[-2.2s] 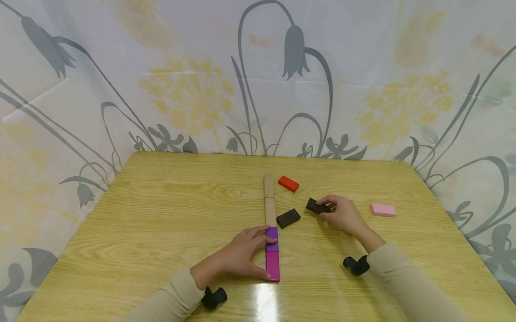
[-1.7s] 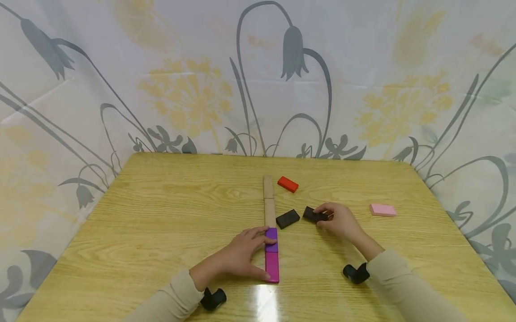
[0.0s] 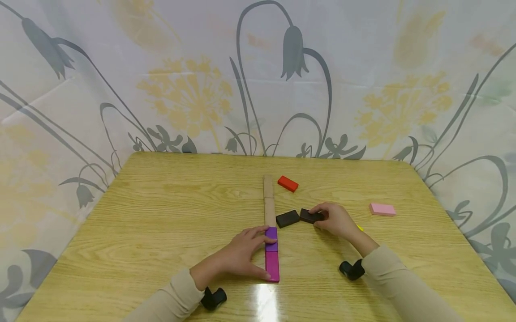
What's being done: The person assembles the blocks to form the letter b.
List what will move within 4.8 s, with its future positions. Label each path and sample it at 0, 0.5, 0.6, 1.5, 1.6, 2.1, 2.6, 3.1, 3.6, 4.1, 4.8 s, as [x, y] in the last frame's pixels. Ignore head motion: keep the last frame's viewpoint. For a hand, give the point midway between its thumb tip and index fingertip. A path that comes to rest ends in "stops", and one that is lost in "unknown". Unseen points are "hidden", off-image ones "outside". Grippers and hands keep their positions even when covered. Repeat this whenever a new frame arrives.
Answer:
yellow block: [360, 228] [360, 228] [360, 228] [360, 228] [360, 228] [350, 225] [347, 227] [341, 228] [337, 230] [334, 231] [333, 232]
right hand: [314, 218] [313, 219] [313, 219] [333, 216] [336, 217] [343, 221] [344, 225] [339, 225] [335, 227] [332, 230] [331, 231]

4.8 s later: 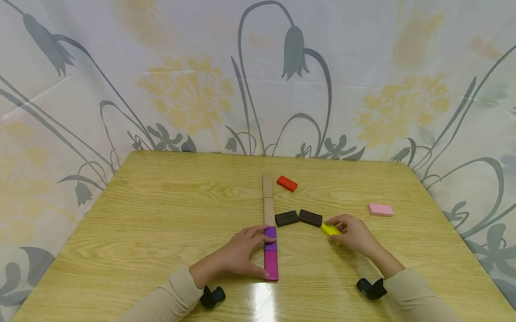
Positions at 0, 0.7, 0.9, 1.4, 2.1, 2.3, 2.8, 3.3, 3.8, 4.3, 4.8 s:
light pink block: [381, 209] [381, 209] [381, 209] [381, 209] [381, 209] [381, 209] [381, 209] [381, 209] [380, 209] [377, 212] [370, 215]
right hand: [329, 231] [327, 232] [326, 232] [326, 230] [342, 216] [348, 214] [358, 212] [371, 210] [378, 209] [376, 212] [370, 214]

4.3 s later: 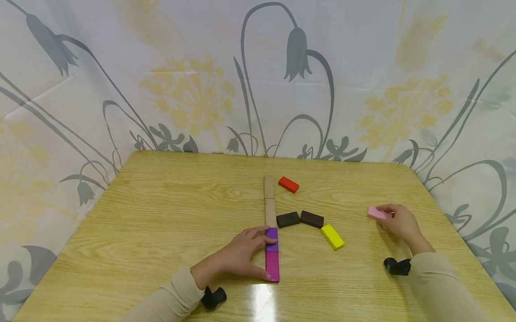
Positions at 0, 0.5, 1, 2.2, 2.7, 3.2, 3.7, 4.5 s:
light pink block: [379, 214] [373, 217] [364, 216] [345, 236] [336, 243] [327, 253] [326, 258] [326, 260]
right hand: [377, 214] [372, 216] [362, 216] [344, 236] [336, 245] [329, 253] [326, 258] [326, 260]

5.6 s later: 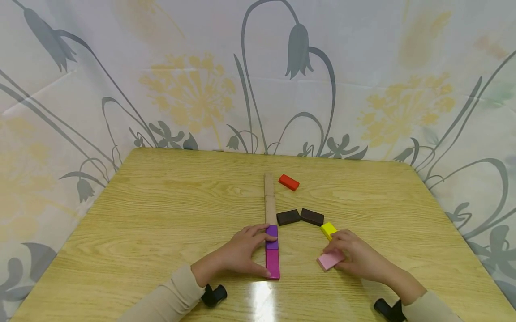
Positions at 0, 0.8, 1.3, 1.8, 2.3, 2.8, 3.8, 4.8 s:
right hand: [330, 259] [323, 234] [314, 218] [308, 207] [302, 198] [297, 192] [294, 182] [294, 185]

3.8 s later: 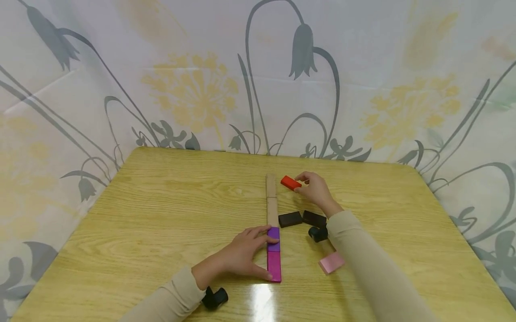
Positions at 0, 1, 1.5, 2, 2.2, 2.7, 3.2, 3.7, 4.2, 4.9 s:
red block: [291, 183] [291, 184] [293, 187] [295, 190] [295, 195] [295, 206] [294, 223] [297, 243] [297, 265] [295, 271]
right hand: [297, 184] [296, 187] [299, 189] [302, 193] [302, 198] [302, 210] [302, 226] [305, 246] [305, 264] [302, 269]

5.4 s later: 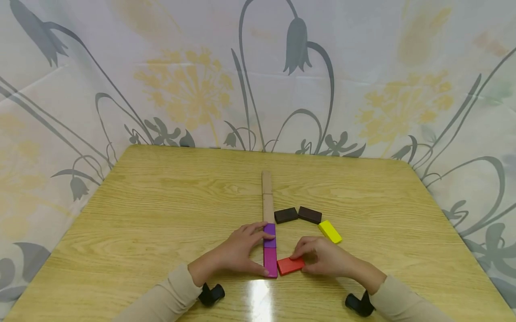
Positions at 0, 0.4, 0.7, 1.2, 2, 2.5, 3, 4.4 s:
yellow block: [331, 232] [331, 232] [331, 232] [329, 231] [322, 234] [318, 236] [317, 236] [322, 237]
right hand: [297, 264] [314, 254] [330, 253] [335, 252] [329, 258] [323, 259] [319, 239] unknown

